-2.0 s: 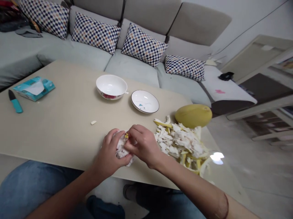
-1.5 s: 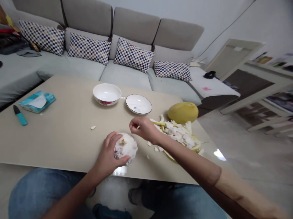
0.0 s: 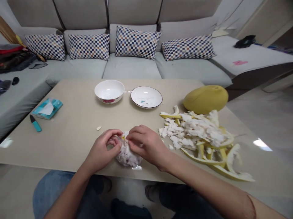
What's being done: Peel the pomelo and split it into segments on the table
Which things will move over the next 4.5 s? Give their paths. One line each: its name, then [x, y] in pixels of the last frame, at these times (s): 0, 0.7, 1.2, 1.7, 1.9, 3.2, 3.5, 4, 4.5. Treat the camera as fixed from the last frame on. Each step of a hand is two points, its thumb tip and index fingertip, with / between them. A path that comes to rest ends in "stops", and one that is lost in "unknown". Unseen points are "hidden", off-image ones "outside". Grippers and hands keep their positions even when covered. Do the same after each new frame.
peeled pomelo: [128, 151] [131, 150] [132, 148] [130, 148] [131, 148] [129, 149] [130, 149] [138, 149] [133, 149]
left hand: [121, 143]/[123, 136] [122, 141]/[123, 145] [124, 144]/[120, 148] [126, 138]/[116, 148] [126, 139]/[117, 149] [117, 133]/[111, 144] [112, 129]/[110, 140] [147, 164]/[140, 168] [134, 160]/[124, 133]
right hand: [130, 141]/[126, 141] [129, 147]/[129, 131] [124, 156]/[130, 134] [127, 156]/[130, 133] [131, 146]/[127, 136] [130, 157]/[128, 136] [132, 158]/[131, 136] [166, 162]/[161, 162] [172, 137]/[166, 135]

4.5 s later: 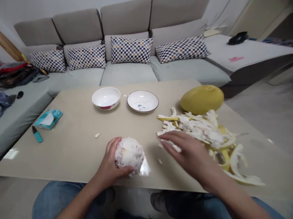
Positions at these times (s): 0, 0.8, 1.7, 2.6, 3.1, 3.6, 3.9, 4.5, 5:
peeled pomelo: [129, 156] [124, 157] [124, 157] [127, 157] [127, 158] [127, 162] stops
left hand: [131, 166]/[120, 139] [132, 168]/[122, 142] [131, 168]/[121, 143] [131, 169]/[120, 144] [129, 171]/[121, 145] [131, 177]/[120, 151] [131, 177]/[120, 152] [131, 176]/[119, 151] [133, 177]/[119, 149]
right hand: [165, 141]/[160, 139] [129, 150]/[127, 147] [129, 148]/[128, 148] [140, 134]/[143, 138] [162, 141]/[162, 138] [132, 157]/[141, 158] [133, 155]/[143, 160] [140, 154]/[141, 156] [137, 151]/[137, 156]

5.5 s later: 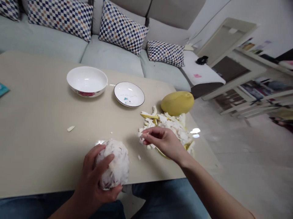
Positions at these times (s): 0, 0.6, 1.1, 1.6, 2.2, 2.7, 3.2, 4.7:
left hand: [113, 178]/[112, 157] [102, 180]/[113, 156] [118, 181]/[110, 152] [121, 177]/[116, 150] [120, 175]/[115, 151] [118, 175]/[113, 151] [120, 173]/[112, 154] [120, 174]/[111, 153]
right hand: [142, 134]/[141, 137] [170, 127]/[170, 128] [126, 170]/[128, 163] [129, 166]/[126, 159] [130, 163]/[130, 169] [127, 168]/[128, 167] [132, 160]/[130, 163] [140, 155]/[138, 166]

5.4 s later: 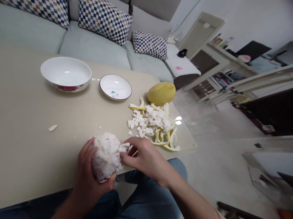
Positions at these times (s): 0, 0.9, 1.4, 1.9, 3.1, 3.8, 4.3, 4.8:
white pith piece: [125, 147] [133, 142] hidden hidden hidden hidden hidden hidden
left hand: [110, 167]/[98, 147] [109, 167]/[98, 147] [105, 167]/[99, 144] [105, 167]/[100, 144] [109, 177]/[104, 145] [109, 175]/[103, 145] [104, 170]/[102, 145] [106, 176]/[101, 140]
right hand: [123, 154]/[122, 153] [127, 146]/[128, 152] [163, 124]/[155, 112] [122, 146]/[116, 150] [126, 158]/[123, 158] [125, 158]/[124, 160] [139, 139]/[136, 139] [129, 164]/[132, 166]

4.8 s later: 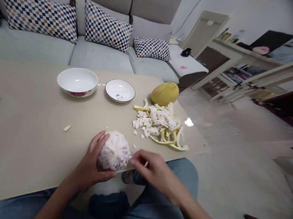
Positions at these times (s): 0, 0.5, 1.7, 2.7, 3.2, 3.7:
peeled pomelo: [114, 151] [116, 148] [116, 147] [117, 147] [121, 144] [123, 143]
left hand: [113, 169]/[108, 137] [115, 164]/[111, 141] [118, 163]/[110, 142] [118, 161]/[108, 138] [118, 157]/[117, 129] [122, 153]/[118, 125]
right hand: [134, 158]/[137, 161] [133, 154]/[132, 150] [135, 145]/[132, 147] [168, 126]/[163, 124] [144, 139]/[138, 133] [139, 142]/[136, 144]

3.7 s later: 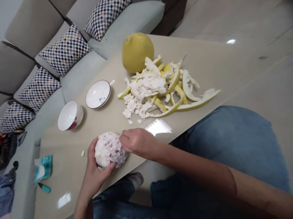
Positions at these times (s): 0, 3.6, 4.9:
peeled pomelo: [110, 150] hidden [102, 156]
right hand: [124, 140]/[125, 142] [120, 148]/[123, 149] [117, 152]/[115, 156]

